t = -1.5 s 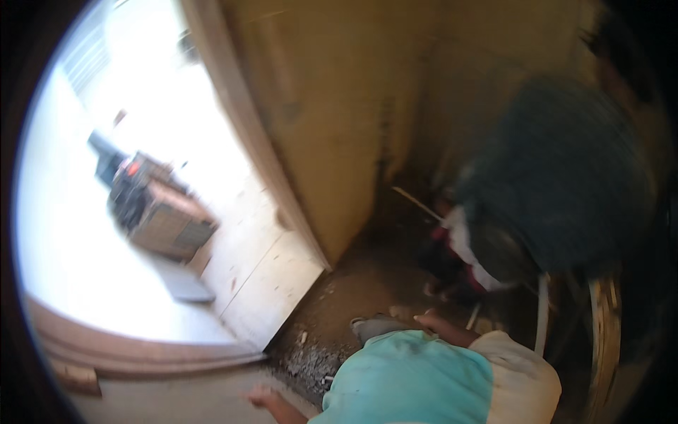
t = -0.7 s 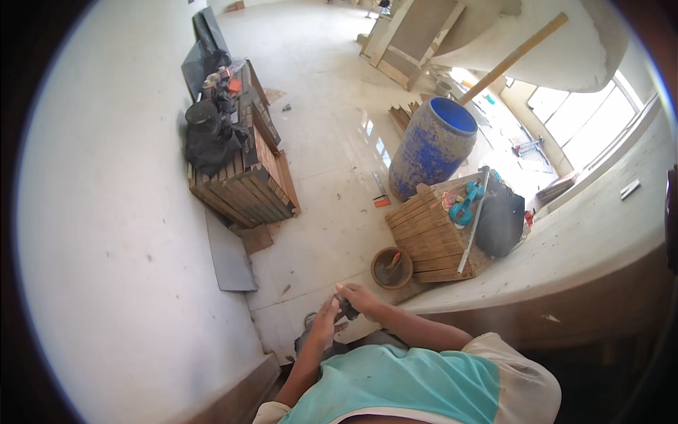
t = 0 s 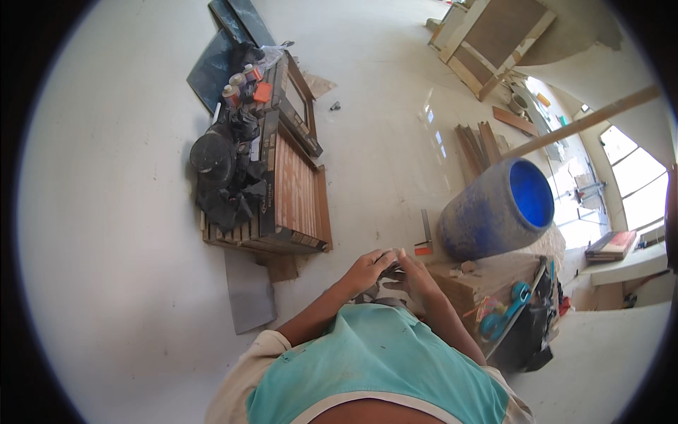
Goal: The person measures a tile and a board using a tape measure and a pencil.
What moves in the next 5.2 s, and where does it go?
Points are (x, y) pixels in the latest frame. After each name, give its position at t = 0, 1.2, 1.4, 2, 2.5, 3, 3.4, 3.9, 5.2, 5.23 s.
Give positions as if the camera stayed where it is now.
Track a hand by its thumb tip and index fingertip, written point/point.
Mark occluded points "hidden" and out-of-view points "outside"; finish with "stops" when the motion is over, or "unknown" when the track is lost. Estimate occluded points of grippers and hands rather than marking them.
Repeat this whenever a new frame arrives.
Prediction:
red and black tape measure: (392, 273) (426, 62) (413, 43) (394, 34) (401, 41) (378, 60) hidden hidden hidden hidden
black printed cardboard tile-box flap: (269, 175) (269, 175) (269, 175) (269, 175) (269, 175) (258, 175) (266, 188) (275, 191) (278, 199) (278, 198)
left hand: (391, 255)/(395, 255) (301, 119)/(307, 120) (284, 134)/(291, 133) (275, 161)/(279, 162) (273, 158)/(275, 160) (262, 165)/(255, 172) (268, 177)/(262, 189) (267, 224)/(264, 233) (280, 230)/(283, 245) (283, 231)/(286, 244)
right hand: (404, 249)/(386, 256) (429, 48)/(422, 56) (412, 31)/(406, 40) (389, 27)/(390, 33) (393, 33)/(396, 38) (369, 66)/(374, 67) (296, 130)/(283, 129) (288, 144)/(287, 138) (291, 138)/(286, 138) (292, 138)/(287, 139)

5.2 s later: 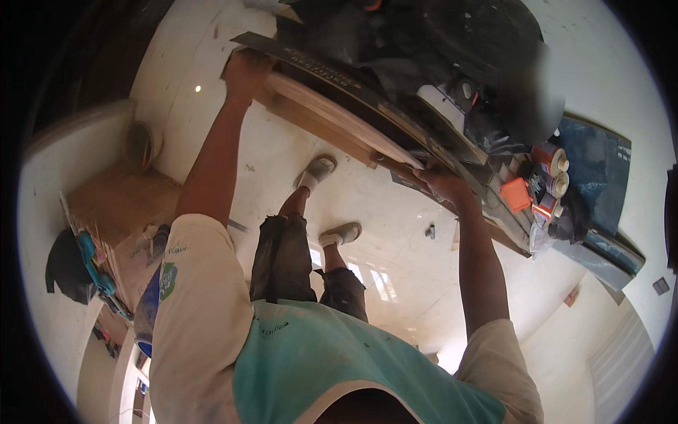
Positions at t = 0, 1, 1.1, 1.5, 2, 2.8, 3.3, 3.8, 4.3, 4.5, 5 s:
large grey tile with brown back: (339, 117) (322, 170) (322, 168) (327, 184) (314, 175) (328, 169) (354, 252) (382, 314) (395, 341) (398, 348) (389, 356)
red and black tape measure: hidden (421, 226) (415, 235) (448, 266) (401, 242) (395, 252) (384, 334) (358, 375) (349, 392) (349, 391) (345, 386)
black printed cardboard tile-box flap: (337, 83) (362, 127) (368, 132) (371, 141) (357, 138) (433, 119) (433, 119) hidden hidden hidden hidden
left hand: (276, 58)/(260, 54) (230, 128)/(217, 132) (230, 130)/(216, 133) (230, 125)/(211, 125) (223, 115)/(203, 119) (216, 110)/(187, 114) (270, 169)/(239, 145) (412, 271)/(407, 245) (461, 310)/(469, 298) (458, 328)/(466, 318) (436, 350)/(445, 344)
right hand: (417, 172)/(424, 163) (428, 197)/(422, 207) (420, 205)/(407, 219) (453, 243)/(441, 252) (397, 213)/(396, 229) (408, 240)/(395, 243) (405, 320)/(389, 315) (377, 368)/(366, 362) (360, 389)/(355, 384) (355, 390)/(352, 385) (347, 385)/(347, 380)

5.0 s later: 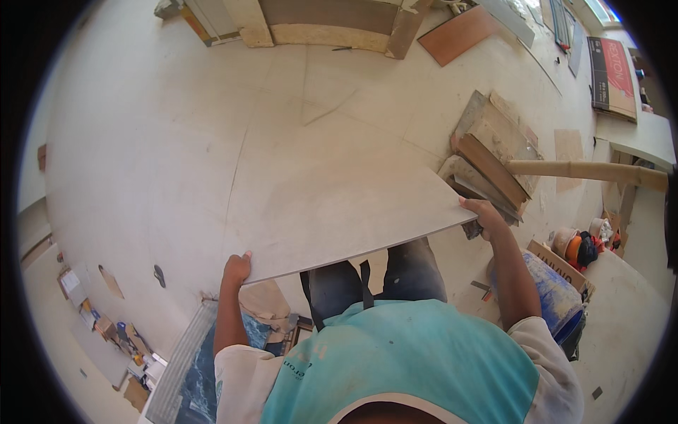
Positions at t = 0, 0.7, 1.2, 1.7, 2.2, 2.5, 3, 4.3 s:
large grey tile with brown back: (344, 212) (321, 143) (320, 138) (325, 114) (336, 94) (333, 98) (326, 100) (319, 93)
red and black tape measure: (471, 228) (434, 176) (428, 168) (425, 142) (413, 146) (402, 156) (413, 143) (420, 146)
left hand: (248, 251)/(239, 262) (229, 166)/(219, 179) (228, 160)/(216, 172) (291, 135)/(282, 121) (286, 87)/(278, 83) (287, 72)/(275, 69) (295, 55)/(275, 61) (300, 38)/(281, 35)
right hand: (461, 199)/(458, 208) (426, 148)/(425, 159) (422, 141)/(420, 152) (420, 112)/(419, 126) (415, 120)/(407, 136) (394, 140)/(397, 152) (397, 133)/(406, 141) (406, 137)/(413, 144)

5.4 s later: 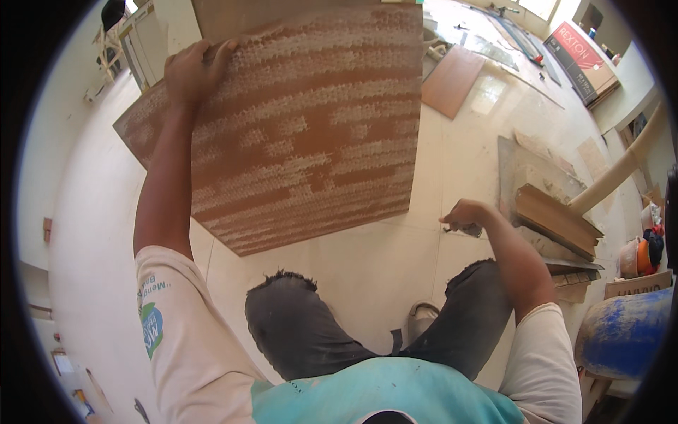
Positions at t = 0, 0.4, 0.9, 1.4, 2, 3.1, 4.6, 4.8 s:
large grey tile with brown back: (302, 138) (282, 152) (291, 143) (290, 139) (326, 140) (322, 283) (296, 239) (305, 241)
red and black tape measure: (469, 228) (471, 221) (470, 219) (474, 216) hidden hidden (452, 230) (452, 230)
left hand: (234, 45)/(211, 50) (221, 44)/(199, 40) (218, 41)/(194, 39) (187, 47)/(173, 52) (179, 73)/(175, 81) (133, 298)/(141, 287) (179, 265)/(194, 254) (194, 273)/(208, 266)
right hand: (443, 222)/(454, 230) (446, 215)/(460, 224) (447, 213)/(462, 223) (469, 212)/(476, 218) (455, 215)/(463, 209) (426, 196)/(435, 200) (393, 169)/(401, 164) (395, 177)/(403, 174)

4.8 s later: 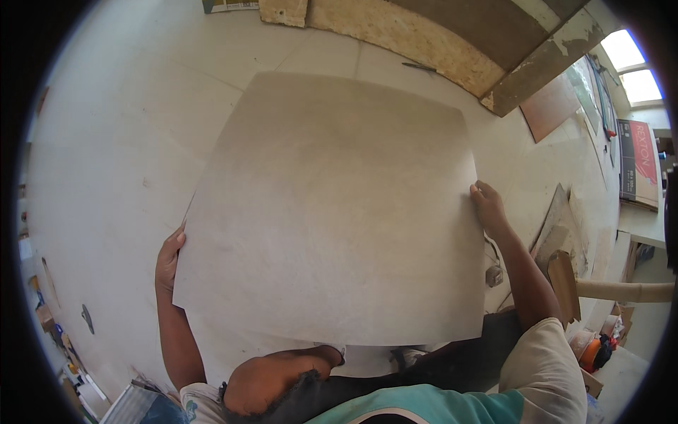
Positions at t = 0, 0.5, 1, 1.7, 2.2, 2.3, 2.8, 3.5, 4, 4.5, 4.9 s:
large grey tile with brown back: (337, 207) (338, 195) (350, 192) (344, 190) stops
red and black tape measure: (494, 276) hidden hidden hidden (492, 275) (491, 271) (529, 271) (524, 173) (519, 178) (532, 151) (503, 132)
left hand: (181, 231)/(202, 215) (221, 240)/(215, 230) (227, 237)/(217, 239) (231, 230)/(210, 223) (235, 255)/(216, 238) (227, 253)/(209, 233) (539, 64)/(511, 34) (541, 206)/(546, 151) (469, 110)/(480, 109) (475, 126)/(465, 104) (424, 102)/(433, 105)
right hand: (472, 187)/(475, 182) (450, 195)/(462, 189) (436, 201)/(445, 217) (435, 202)/(446, 217) (484, 263)/(497, 246) (478, 273)/(492, 254) (516, 259)/(520, 246) (571, 173)/(555, 155) (516, 140)/(505, 135) (495, 110)/(477, 97) (487, 122)/(467, 104)

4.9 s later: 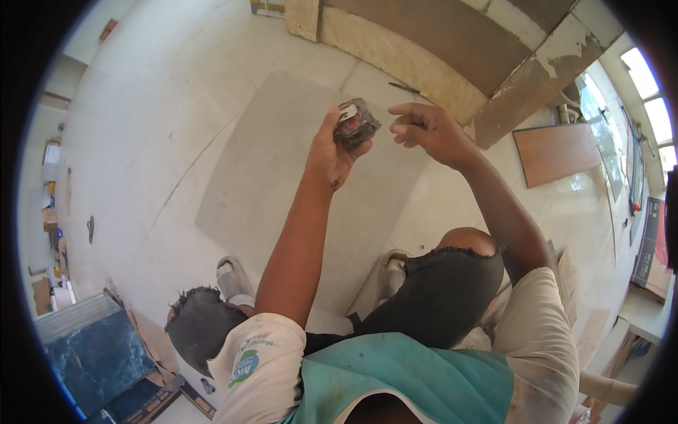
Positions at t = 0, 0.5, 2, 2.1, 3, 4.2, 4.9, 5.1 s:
red and black tape measure: (355, 123) (388, 183) (389, 269) (388, 270) (374, 266) stops
black pencil: (404, 88) (404, 88) (399, 85) (400, 85) (423, 152) (392, 205) stops
left hand: (332, 107)/(357, 112) (403, 188)/(383, 177) (390, 265)/(385, 238) (389, 266)/(384, 239) (375, 281)/(372, 251) (375, 284)/(374, 258) stops
right hand: (398, 128)/(391, 113) (401, 182)/(407, 177) (407, 96)/(411, 91) (406, 94)/(411, 90) (427, 153)/(424, 142) (391, 213)/(396, 211) stops

